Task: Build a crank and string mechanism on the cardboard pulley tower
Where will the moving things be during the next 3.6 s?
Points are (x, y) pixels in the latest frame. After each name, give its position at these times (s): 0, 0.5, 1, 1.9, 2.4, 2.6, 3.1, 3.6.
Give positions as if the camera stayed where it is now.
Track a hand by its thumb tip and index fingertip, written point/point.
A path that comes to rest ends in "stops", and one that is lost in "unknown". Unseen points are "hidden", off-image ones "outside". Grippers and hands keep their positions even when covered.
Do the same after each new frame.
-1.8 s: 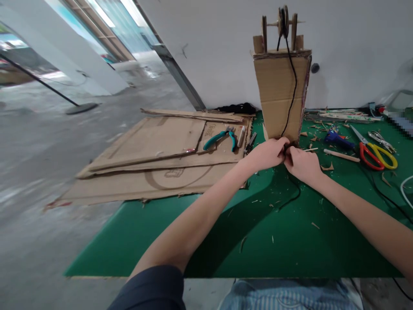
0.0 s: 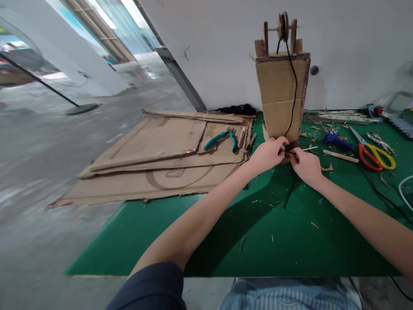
left hand: (281, 153)/(288, 147) (280, 152)/(287, 154) (281, 160)/(289, 146) (279, 154)/(284, 156) (279, 154)/(284, 156) (279, 153)/(284, 155) (279, 153)/(284, 154) (279, 152)/(284, 152)
right hand: (292, 155)/(291, 153) (288, 170)/(289, 170) (288, 165)/(290, 163) (302, 154)/(302, 155) (302, 153)/(304, 156) (302, 154)/(304, 156) (280, 175)/(280, 164) (287, 167)/(287, 162)

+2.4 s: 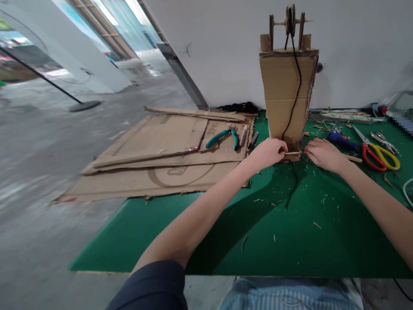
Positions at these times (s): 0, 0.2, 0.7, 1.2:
right hand: (305, 152)/(306, 155) (305, 153)/(306, 155) (282, 174)/(283, 162) (290, 166)/(290, 161)

